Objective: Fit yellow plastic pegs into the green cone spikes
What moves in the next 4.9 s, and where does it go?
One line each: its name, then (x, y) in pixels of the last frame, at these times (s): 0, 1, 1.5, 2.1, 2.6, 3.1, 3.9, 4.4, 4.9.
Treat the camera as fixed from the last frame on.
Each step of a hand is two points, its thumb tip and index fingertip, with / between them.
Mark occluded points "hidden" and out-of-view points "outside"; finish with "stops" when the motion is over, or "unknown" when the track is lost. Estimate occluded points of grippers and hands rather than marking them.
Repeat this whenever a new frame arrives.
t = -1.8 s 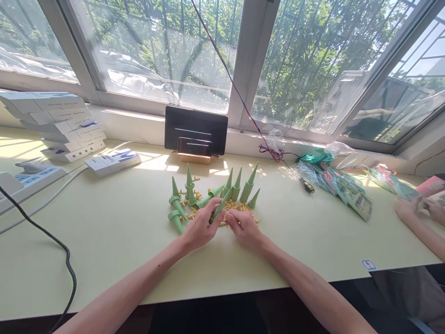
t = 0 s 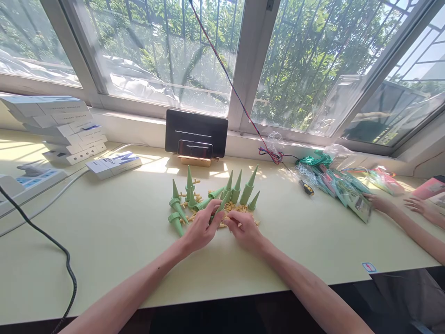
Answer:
left hand: (223, 213)/(224, 210) (223, 211)/(223, 207) (225, 213)/(222, 219) (226, 215)/(226, 219) (226, 215)/(227, 220) (225, 211)/(223, 216) (226, 213)/(226, 216) (226, 216)/(229, 218) (226, 217)/(230, 218)
right hand: (226, 219)/(231, 229) (224, 220)/(226, 225) (224, 221)/(233, 230) (227, 219)/(233, 232) (227, 218)/(236, 233) (226, 217)/(227, 226) (229, 218)/(237, 228) stops

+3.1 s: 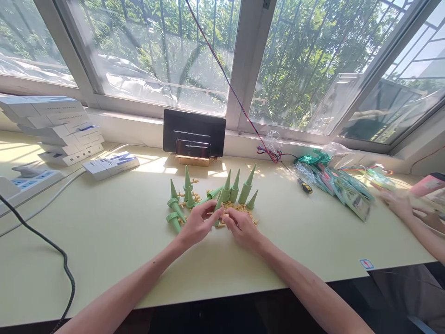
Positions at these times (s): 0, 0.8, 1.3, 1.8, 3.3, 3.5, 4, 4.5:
green cone spike: (218, 206) (219, 208) (222, 208) (222, 212) (223, 217) (224, 217) (221, 214) (226, 222)
left hand: (223, 210)/(221, 215) (224, 213)/(225, 216) (224, 215)/(227, 217) (225, 217)/(229, 218) (225, 220)/(232, 213) (224, 219)/(232, 214) (226, 219)/(227, 218) (224, 220)/(234, 218)
right hand: (224, 217)/(226, 226) (227, 217)/(236, 228) (228, 215)/(238, 226) (230, 214)/(237, 227) stops

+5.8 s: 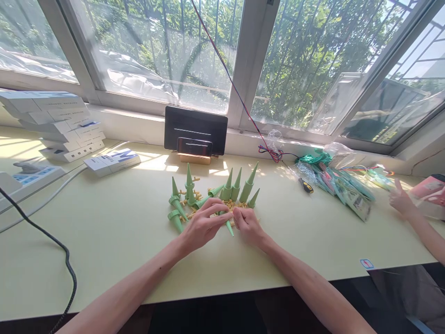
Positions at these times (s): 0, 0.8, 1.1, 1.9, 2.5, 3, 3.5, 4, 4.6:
green cone spike: (229, 225) (224, 214) (224, 214) (210, 198) (203, 191) (205, 198) (207, 201) (205, 199) (202, 196)
left hand: (223, 217)/(237, 218) (227, 217)/(233, 212) (228, 217)/(232, 212) (216, 201)/(218, 197) (209, 194)/(209, 184) (213, 200)/(215, 194) (212, 203)/(214, 196) (208, 202)/(212, 195) (217, 208)/(217, 207)
right hand: (234, 208)/(240, 224) (237, 205)/(240, 223) (237, 205)/(240, 223) (239, 204)/(240, 222) (239, 205)/(239, 223) (237, 205)/(239, 223) (236, 206)/(238, 224) (236, 206)/(238, 224) (232, 207)/(233, 211)

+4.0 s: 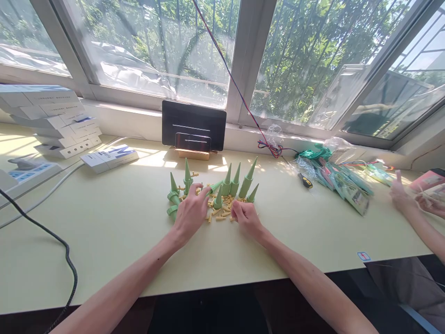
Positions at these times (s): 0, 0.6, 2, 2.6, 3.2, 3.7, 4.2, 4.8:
green cone spike: (252, 195) (252, 195) (252, 195) (252, 195) (252, 195) (252, 195) (252, 196) (240, 204)
long green cone spike: hidden hidden hidden (266, 164) (270, 162) (284, 165) (279, 167) (278, 177)
left hand: (207, 198)/(210, 191) (215, 203)/(215, 202) (220, 206)/(219, 210) (221, 206)/(219, 211) (221, 206)/(219, 210) (220, 205)/(219, 210) (221, 206)/(218, 210) (226, 211)/(223, 208)
right hand: (234, 201)/(236, 219) (230, 203)/(231, 206) (247, 186)/(244, 174) (253, 184)/(255, 164) (255, 180)/(262, 159) (261, 180)/(275, 160) (260, 184)/(268, 166) (251, 193)/(262, 177)

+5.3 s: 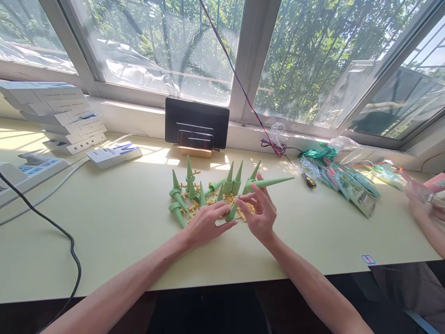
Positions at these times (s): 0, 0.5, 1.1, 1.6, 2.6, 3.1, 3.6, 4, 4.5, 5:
green cone spike: (232, 212) (213, 182) (216, 189) (214, 186) (210, 180) (213, 181) (215, 184) (212, 183) (214, 184) (220, 190)
long green cone spike: (268, 183) (264, 180) (256, 177) hidden hidden hidden hidden hidden hidden hidden
left hand: (235, 221)/(229, 218) (220, 191)/(219, 186) (224, 189)/(223, 182) (225, 203)/(224, 206) (215, 193)/(215, 190) (215, 193)/(213, 197) (218, 197)/(214, 201) (217, 196)/(214, 201) (216, 195)/(217, 201) (223, 201)/(221, 204)
right hand: (241, 202)/(252, 186) (248, 197)/(250, 182) (245, 197)/(240, 186) (232, 206)/(227, 198) (233, 205)/(228, 202) (224, 219)/(217, 217) (224, 219)/(217, 218) (225, 217)/(214, 212) (230, 207)/(229, 202) (234, 206)/(233, 204)

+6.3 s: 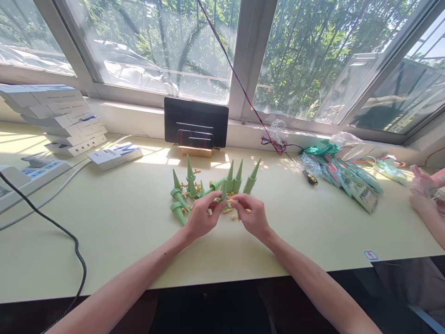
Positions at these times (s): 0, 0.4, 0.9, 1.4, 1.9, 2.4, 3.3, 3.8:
right hand: (233, 202)/(231, 203) (233, 201)/(232, 204) (233, 201)/(232, 204) (233, 201)/(231, 205) (232, 201)/(233, 207) (233, 201)/(235, 211) (234, 201)/(238, 214) (234, 201)/(240, 214)

